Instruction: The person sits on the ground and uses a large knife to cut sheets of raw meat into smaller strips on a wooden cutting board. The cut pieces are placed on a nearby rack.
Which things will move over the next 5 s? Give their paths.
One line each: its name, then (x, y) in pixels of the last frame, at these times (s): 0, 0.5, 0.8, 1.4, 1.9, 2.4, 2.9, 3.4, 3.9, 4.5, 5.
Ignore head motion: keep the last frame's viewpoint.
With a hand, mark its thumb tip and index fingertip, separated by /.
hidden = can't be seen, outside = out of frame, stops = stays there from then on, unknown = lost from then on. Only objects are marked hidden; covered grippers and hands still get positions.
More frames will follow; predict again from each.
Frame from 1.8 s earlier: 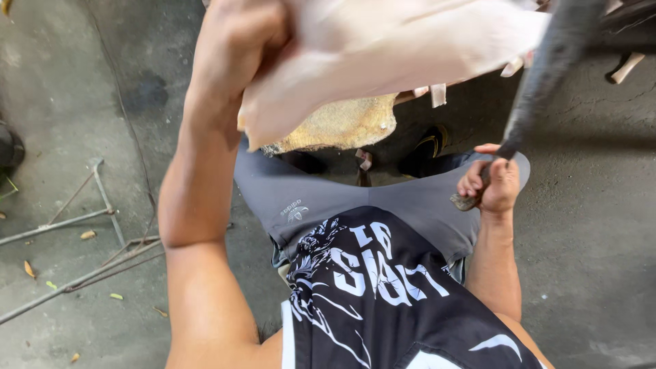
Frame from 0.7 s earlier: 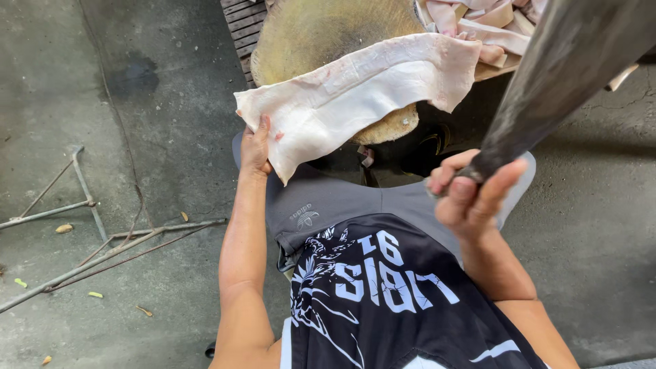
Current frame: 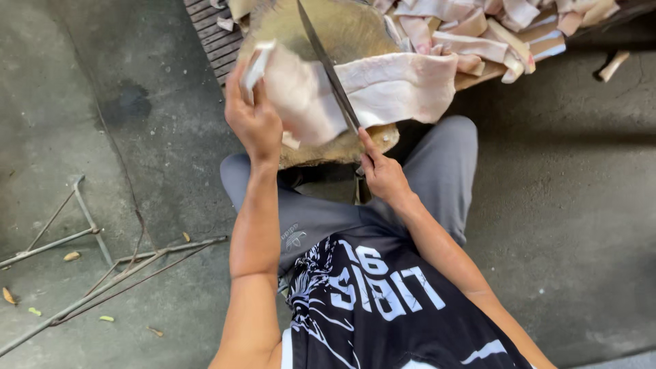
large machete knife: (338, 90) (331, 75) (324, 73) (332, 74) (379, 78) (402, 76) (344, 62) (328, 97) (332, 93) (348, 89) (370, 72)
pork skin sheet with red spot: (292, 92) outside outside stops
rectangular pork skin piece: (400, 87) (400, 87) (385, 84) (402, 85) (290, 87) (302, 95) (285, 104) (294, 126) (287, 120) (301, 115) (302, 123)
left hand: (257, 77)/(249, 60) (453, 14)/outside (424, 49)/(421, 46) (421, 61)/(413, 57) (241, 118)/(230, 97) (245, 125)/(240, 105) (258, 142)/(261, 135) (252, 143)/(256, 138) (248, 143)/(247, 132) (265, 134)/(264, 122) (272, 134)/(270, 121)
right hand: (362, 157)/(365, 126) (360, 157)/(361, 133) (361, 155)/(360, 153) (363, 150)/(366, 123) (384, 148)/(398, 117) (376, 154)/(392, 128) (384, 156)/(383, 123) (376, 170)/(370, 141) (375, 161)/(368, 138) (379, 171)/(374, 151) (399, 151)/(400, 116)

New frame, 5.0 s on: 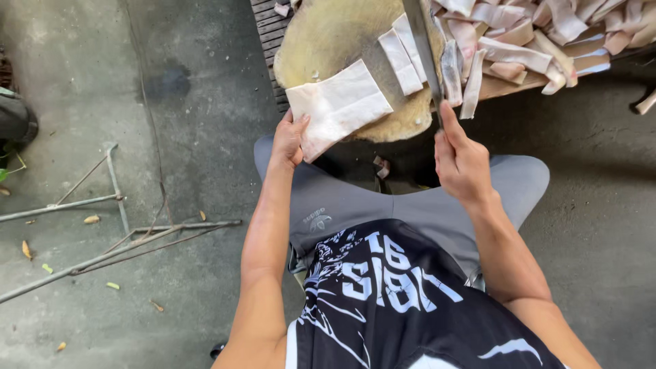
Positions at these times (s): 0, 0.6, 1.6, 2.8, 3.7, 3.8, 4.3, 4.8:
large machete knife: (425, 56) (391, 62) (419, 73) (359, 88) (351, 85) (383, 66) (508, 77) (483, 81)
rectangular pork skin piece: (338, 108) (334, 104) (342, 102) (337, 105) (337, 101) (335, 77) hidden hidden
left hand: (307, 115)/(306, 102) (313, 111)/(311, 96) (323, 110)/(321, 98) (328, 103)/(326, 98) (339, 98)/(331, 96) (350, 86)/(340, 82) (363, 96)/(442, 63) (331, 113)/(406, 84)
right hand: (440, 140)/(450, 104) (412, 140)/(416, 111) (426, 165)/(440, 137) (387, 148)/(386, 120) (382, 144)/(382, 117) (403, 144)/(409, 115) (486, 152)/(505, 129) (474, 152)/(490, 127)

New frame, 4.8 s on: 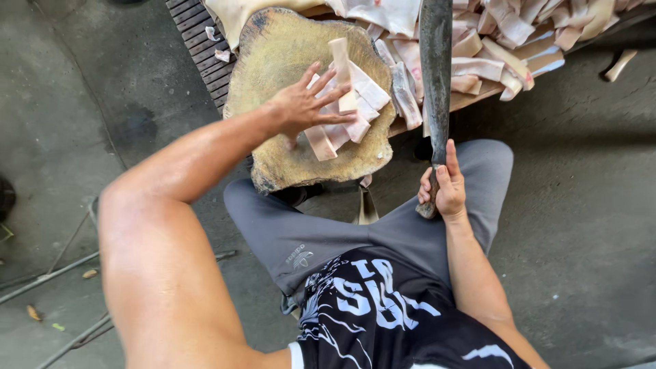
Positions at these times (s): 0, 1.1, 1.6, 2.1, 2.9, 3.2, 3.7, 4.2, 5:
large machete knife: (437, 97) (440, 84) (440, 80) (444, 82) (344, 104) (353, 103) (352, 118) (370, 103) (342, 110)
pork skin sheet with red spot: (381, 12) (381, 12) outside outside (317, 135) (318, 137) (315, 137) (310, 136) (318, 137)
bunch of pork skin strips: (346, 108) (393, 54) hidden hidden hidden hidden hidden hidden hidden
left hand: (293, 155)/(361, 115) (397, 88)/(380, 43) (365, 3)/outside outside (263, 139)/(257, 124) (265, 141)/(259, 128) (261, 141)/(255, 130) (266, 137)/(259, 123) (280, 132)/(272, 119)
right hand: (441, 168)/(453, 141) (442, 157)/(453, 132) (439, 153)/(454, 125) (440, 156)/(458, 125) (382, 176)/(378, 152) (395, 192)/(395, 161) (387, 180)/(382, 156) (390, 198)/(387, 184) (382, 191)/(377, 172)

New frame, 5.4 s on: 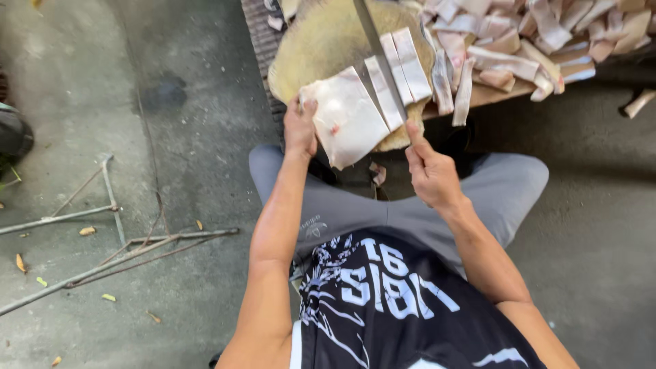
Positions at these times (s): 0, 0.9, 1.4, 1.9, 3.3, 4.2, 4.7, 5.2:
large machete knife: (384, 70) (394, 74) (350, 93) (414, 90) (373, 98) (473, 110) (506, 125) (515, 118)
pork skin sheet with red spot: (344, 117) (347, 113) (336, 113) (339, 114) (341, 136) hidden hidden hidden
bunch of pork skin strips: (400, 72) (400, 72) (400, 72) (400, 72) (400, 72) (432, 102) (418, 116) (398, 110)
left hand: (314, 104)/(307, 92) (320, 95)/(316, 86) (317, 97)/(317, 93) (293, 114)/(294, 113) (331, 139)/(326, 136) (377, 154)/(418, 125) (379, 149)/(452, 112) (395, 134)/(414, 129)
right hand: (410, 156)/(412, 125) (415, 159)/(423, 127) (383, 162)/(381, 136) (399, 185)/(410, 165) (401, 193)/(409, 163) (479, 186)/(481, 157) (495, 196)/(502, 172) (498, 194)/(506, 169)

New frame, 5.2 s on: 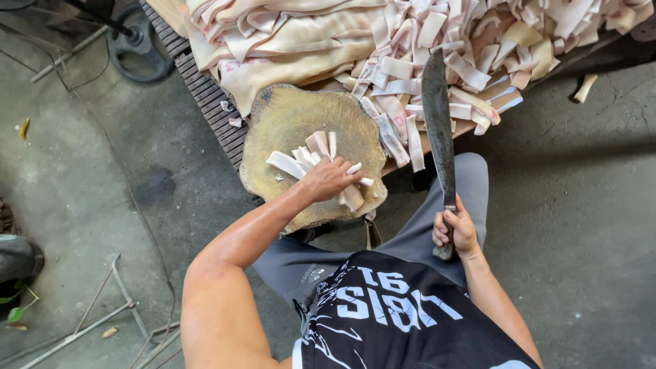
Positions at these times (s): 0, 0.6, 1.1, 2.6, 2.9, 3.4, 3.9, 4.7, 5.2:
large machete knife: (440, 144) (465, 145) (437, 136) (456, 136) (474, 141) (400, 133) (345, 134) (331, 142) (346, 152)
bunch of pork skin strips: (323, 169) outside hidden hidden hidden hidden hidden hidden hidden
long pork skin sheet: (297, 23) (297, 23) (304, 1) hidden (402, 95) (322, 137) (312, 153) (316, 157) (327, 160)
left hand: (342, 181)/(357, 173) outside (233, 21)/(231, 18) unknown
right hand: (448, 214)/(448, 189) (459, 217)/(458, 194) (447, 206)/(442, 183) (456, 216)/(456, 192) (467, 224)/(466, 198) (414, 204)/(418, 175) (401, 207)/(392, 178) (385, 210)/(375, 185) (382, 200)/(376, 177)

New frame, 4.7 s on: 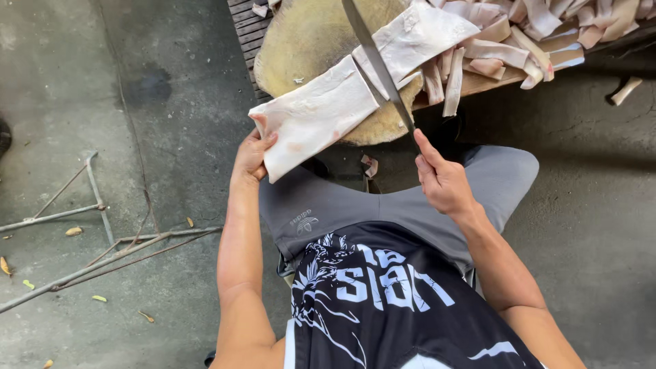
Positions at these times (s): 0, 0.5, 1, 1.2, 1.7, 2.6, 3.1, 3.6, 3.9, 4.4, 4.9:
large machete knife: (383, 74) (391, 94) (396, 83) (369, 97) (429, 79) (421, 82) (417, 85) (342, 83) (384, 78) (348, 83) (431, 84)
long pork skin sheet: (354, 92) (366, 98) (348, 101) (321, 127) (325, 116) (335, 111) (333, 113) (325, 107) (333, 106) (330, 97) (339, 103)
left hand: (277, 136)/(277, 124) (281, 130)/(282, 118) (286, 131)/(283, 120) (284, 130)/(282, 119) (294, 123)/(293, 112) (306, 112)/(303, 99) (307, 112)/(308, 106) (312, 99)/(310, 97) (313, 104)/(307, 103) (307, 111)/(309, 113) (315, 125)/(310, 124)
right hand: (421, 166)/(420, 135) (416, 156)/(415, 130) (411, 164)/(413, 145) (399, 158)/(396, 134) (419, 170)/(429, 150) (396, 156)/(397, 135) (421, 164)/(432, 134) (381, 161)/(378, 137) (402, 141)/(405, 116) (376, 161)/(379, 134) (412, 173)/(425, 150)

